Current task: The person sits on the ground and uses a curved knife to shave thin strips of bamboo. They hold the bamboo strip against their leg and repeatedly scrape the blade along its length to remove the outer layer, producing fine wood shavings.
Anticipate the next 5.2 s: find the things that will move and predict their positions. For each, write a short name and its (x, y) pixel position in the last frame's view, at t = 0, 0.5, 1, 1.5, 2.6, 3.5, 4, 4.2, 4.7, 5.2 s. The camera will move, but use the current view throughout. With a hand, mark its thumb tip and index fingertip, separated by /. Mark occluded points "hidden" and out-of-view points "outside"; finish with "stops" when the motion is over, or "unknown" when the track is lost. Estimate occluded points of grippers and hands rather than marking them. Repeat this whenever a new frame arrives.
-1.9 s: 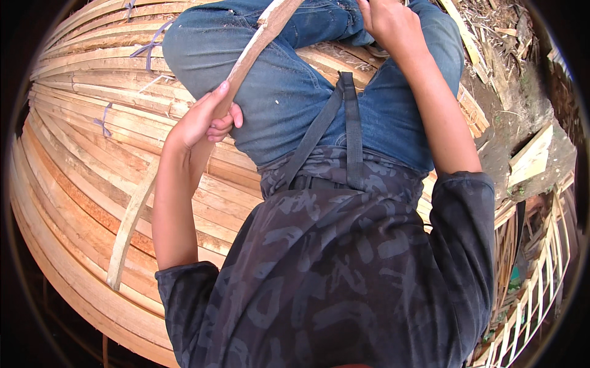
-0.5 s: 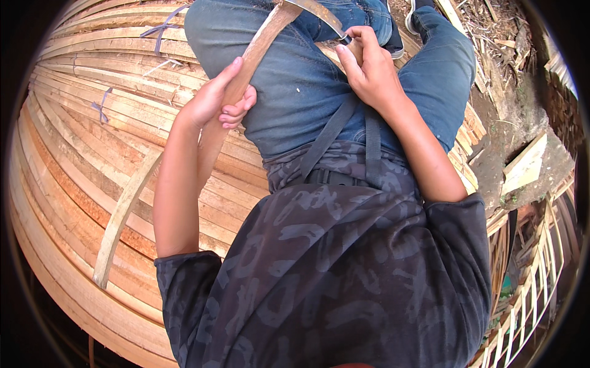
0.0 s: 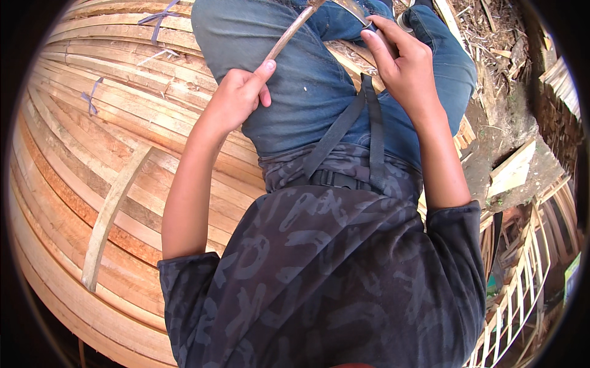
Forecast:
long wooden strip: (289, 34) (291, 34) (301, 38) (297, 37) (280, 50) (279, 42) (288, 36) (283, 35) stops
curved knife: (358, 14) (422, 4) (424, 35) (387, 17) (373, 34) (361, 22) (413, 3) (388, 12) (364, 13) (420, 6)
left hand: (272, 59)/(260, 102) (275, 59)/(262, 100) (292, 66)/(263, 102) (286, 66)/(260, 103) (270, 86)/(243, 111) (266, 71)/(239, 107) (269, 63)/(243, 105) (263, 57)/(242, 102) (259, 53)/(243, 101) (258, 50)/(245, 98)
right hand: (367, 33)/(372, 18) (427, 18)/(434, 9) (426, 53)/(434, 51) (400, 35)/(407, 23) (386, 53)/(393, 50) (369, 38)/(378, 32) (412, 12)/(419, 9) (388, 25)/(396, 24) (374, 23)/(386, 26) (417, 12)/(426, 16)

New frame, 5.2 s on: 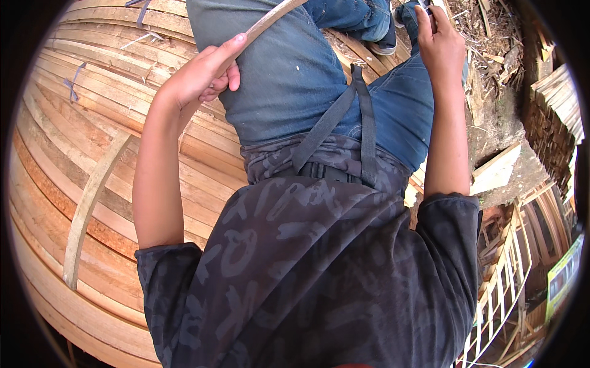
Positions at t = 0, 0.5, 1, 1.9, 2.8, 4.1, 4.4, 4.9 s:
long wooden strip: (271, 17) (268, 18) (270, 18) (284, 17) stops
curved knife: (421, 4) (353, 4) (351, 2) (381, 1) (359, 15) (402, 6) (377, 12) (447, 10)
left hand: (247, 34)/(229, 84) (243, 37)/(228, 88) (243, 37)/(228, 88) (251, 37)/(230, 88) (262, 56)/(228, 89) (268, 51)/(230, 88) stops
right hand: (418, 10)/(426, 14) (376, 7)/(387, 15) (379, 4)/(394, 6) (411, 10)/(424, 16) (360, 34)/(370, 36) (402, 17)/(410, 23) (380, 27)/(391, 30) (447, 21)/(449, 28)

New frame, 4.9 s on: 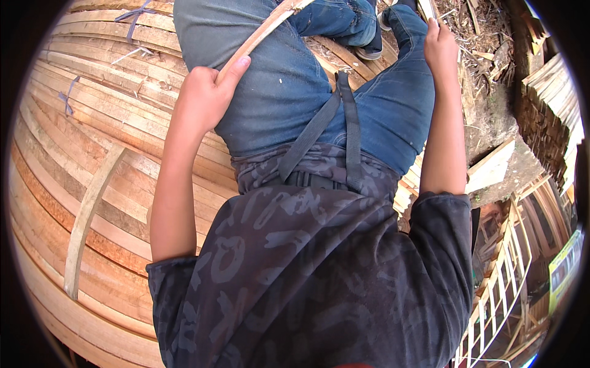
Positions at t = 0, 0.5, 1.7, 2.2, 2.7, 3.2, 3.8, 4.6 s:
long wooden strip: (264, 30) (266, 26) (280, 23) (284, 24) (290, 19) (287, 14) (282, 18) (288, 10)
curved knife: (430, 9) (347, 7) (395, 7) (364, 18) (388, 5) (334, 5) (348, 0) outside
left hand: (248, 62)/(215, 102) (246, 63)/(216, 101) (243, 57)/(218, 98) (250, 63)/(219, 97) (245, 68)/(214, 94) (244, 62)/(221, 91) stops
right hand: (429, 20)/(433, 27) (359, 22)/(373, 24) (390, 18)/(381, 34) (376, 37)/(388, 44) (387, 13)/(386, 28) (351, 17)/(366, 25) (361, 19)/(374, 27) outside/(417, 8)

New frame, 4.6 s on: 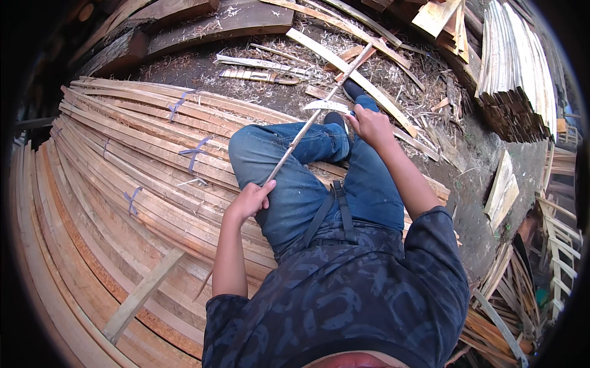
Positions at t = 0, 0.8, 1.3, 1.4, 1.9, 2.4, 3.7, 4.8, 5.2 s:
long wooden strip: (289, 152) (282, 161) (281, 160) (278, 162) (286, 162) (275, 172) (277, 165) stops
curved knife: (338, 108) (316, 136) (319, 138) (329, 123) (341, 128) (313, 159) (352, 95) (340, 102) (349, 113)
left hand: (274, 183)/(262, 209) (269, 188)/(257, 214) (268, 187)/(257, 214) (266, 188)/(256, 215) (275, 194)/(257, 213) (264, 203)/(250, 222) (269, 191)/(253, 214) (269, 187)/(252, 212) (264, 188)/(248, 214)
right hand: (345, 118)/(358, 118) (331, 144)/(339, 141) (330, 147)/(340, 146) (339, 135)/(349, 135) (339, 149)/(341, 148) (327, 171)/(327, 160) (362, 112)/(366, 107) (350, 117)/(354, 112) (357, 126)/(352, 140)

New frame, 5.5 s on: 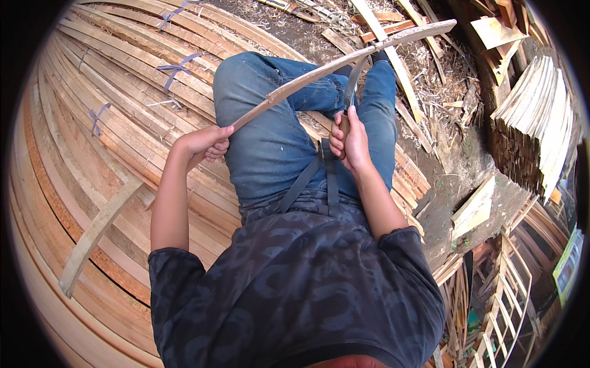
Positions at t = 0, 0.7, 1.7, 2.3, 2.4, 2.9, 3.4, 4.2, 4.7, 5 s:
long wooden strip: (267, 104) (269, 104) (274, 96) (274, 98) (273, 96) (278, 99) (275, 97) (277, 101) stops
curved knife: (351, 89) (314, 94) (344, 57) (314, 83) (315, 76) (357, 65) (324, 84) (316, 91) (360, 76) (327, 100)
left hand: (234, 122)/(214, 145) (242, 138)/(229, 152) (255, 136)/(240, 146) (253, 137)/(241, 146) (253, 137)/(240, 147) (253, 138)/(241, 147) (252, 136)/(241, 144) (255, 137)/(243, 148) stops
right hand: (352, 105)/(337, 122) (318, 111)/(321, 120) (346, 71)/(357, 75) (319, 99)/(327, 100) (328, 84)/(337, 87) (356, 79)/(357, 81) (327, 106)/(333, 93) (330, 107)/(334, 96) (365, 92)/(372, 88) (334, 122)/(342, 109)

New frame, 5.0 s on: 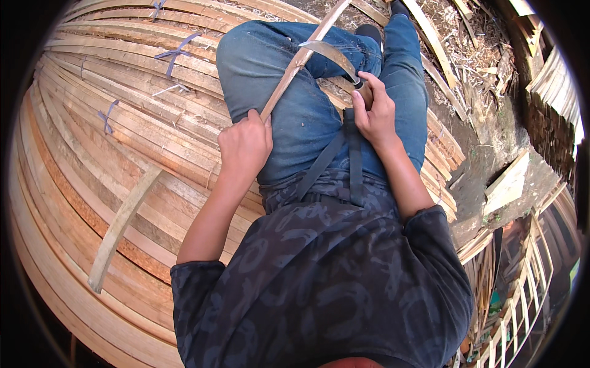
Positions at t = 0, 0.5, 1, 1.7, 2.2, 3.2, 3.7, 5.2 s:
curved knife: (346, 65) (339, 58) (369, 53) (351, 62) (394, 50) (339, 55) (393, 38) (417, 41)
left hand: (268, 117)/(255, 127) (269, 118)/(257, 125) (272, 119)/(256, 123) (271, 115)/(256, 121) (266, 112)/(256, 123) (261, 107)/(257, 126) (264, 104)/(260, 122) (268, 105)/(255, 115)
right hand: (356, 90)/(364, 75) (362, 75)/(362, 64) (379, 79)/(383, 69) (369, 79)/(370, 69) (400, 73)/(403, 63) (348, 74)/(354, 62) (398, 54)/(405, 49) (420, 43)/(421, 60)

